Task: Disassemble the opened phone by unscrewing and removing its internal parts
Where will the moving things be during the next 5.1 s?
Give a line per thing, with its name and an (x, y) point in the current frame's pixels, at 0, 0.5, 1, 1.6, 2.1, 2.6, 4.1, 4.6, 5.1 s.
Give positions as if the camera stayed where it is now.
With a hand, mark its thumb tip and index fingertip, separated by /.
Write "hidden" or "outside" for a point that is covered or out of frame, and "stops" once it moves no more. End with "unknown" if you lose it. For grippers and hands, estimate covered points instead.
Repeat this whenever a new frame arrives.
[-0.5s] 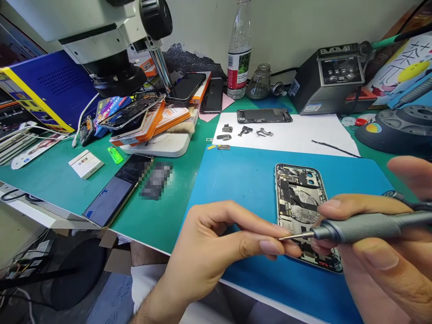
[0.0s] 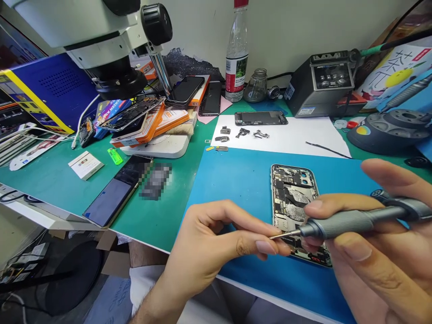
gray precision screwdriver: (358, 221) outside (342, 222) (332, 219) (331, 220) (330, 222) outside (302, 174) (356, 204)
left hand: (294, 233)/(270, 234) (268, 225)/(283, 226) (285, 240)/(286, 237) (282, 238)/(286, 235) (285, 239)/(286, 237) (285, 238)/(286, 240) (285, 240)/(285, 245) (276, 232)/(287, 237) (321, 237)/(305, 203)
right hand: (322, 221)/(365, 163) (355, 221)/outside (305, 229)/(342, 188) (298, 225)/(327, 186) (317, 228)/(350, 198) (325, 226)/(353, 197) unknown

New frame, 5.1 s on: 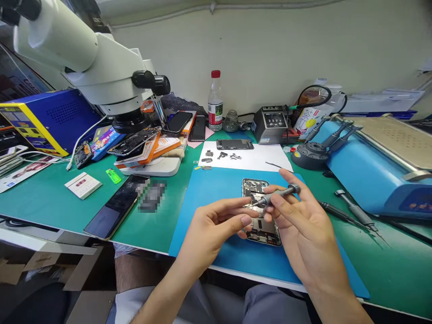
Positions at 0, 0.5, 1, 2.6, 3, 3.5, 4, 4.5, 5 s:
gray precision screwdriver: (275, 196) (273, 197) (274, 199) (273, 200) (273, 200) (272, 201) (271, 202) (270, 202) (263, 203)
left hand: (255, 213)/(253, 199) (246, 210)/(252, 204) (246, 211)/(250, 207) (247, 213)/(254, 207) (245, 212)/(256, 208) (257, 232)/(243, 268) (253, 246)/(225, 256) (250, 257)/(227, 269) (247, 253)/(231, 278)

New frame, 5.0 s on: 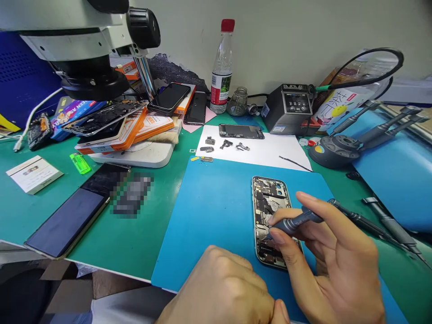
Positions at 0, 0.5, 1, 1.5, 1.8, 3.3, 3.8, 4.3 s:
gray precision screwdriver: (296, 222) (288, 226) (289, 229) (283, 231) (280, 229) hidden hidden (281, 217)
left hand: (264, 289)/outside (270, 288)/outside (268, 287)/outside (271, 285)/(245, 323) (264, 290)/outside (246, 172)/(245, 162) (249, 169)/(250, 164) (245, 168)/(248, 164)
right hand: (274, 229)/(290, 192) (289, 231)/(310, 201) (290, 234)/(304, 207) (293, 233)/(290, 205) (291, 237)/(284, 212) unknown

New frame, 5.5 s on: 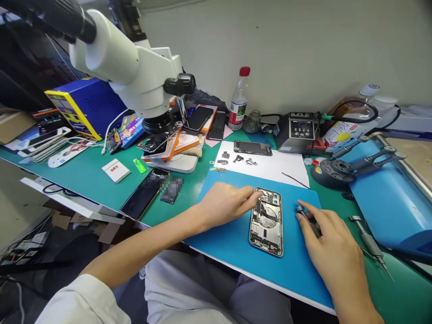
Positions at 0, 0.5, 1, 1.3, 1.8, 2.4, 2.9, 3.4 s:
small black and silver phone speaker module: (222, 162) (222, 162) (228, 165) (232, 168) (233, 213) (231, 209) stops
left hand: (256, 195)/(243, 202) (215, 161)/(214, 160) unknown

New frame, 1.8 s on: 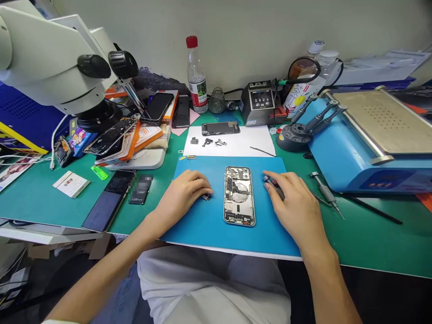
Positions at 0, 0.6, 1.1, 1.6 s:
left hand: (209, 186)/(210, 194) (198, 177)/(204, 180) (194, 179)/(198, 178) (195, 191)/(200, 186)

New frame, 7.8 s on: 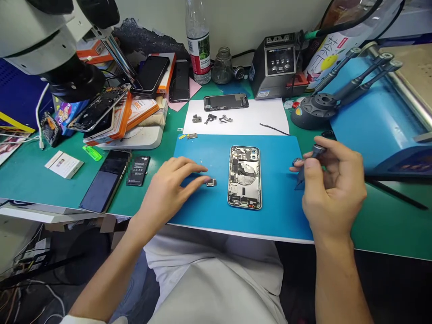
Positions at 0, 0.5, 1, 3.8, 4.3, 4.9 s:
small black and silver phone speaker module: (211, 183) (210, 183) (242, 200) hidden hidden hidden
left hand: (206, 177)/(206, 171) (208, 184)/(212, 180) (247, 202)/(248, 196) unknown

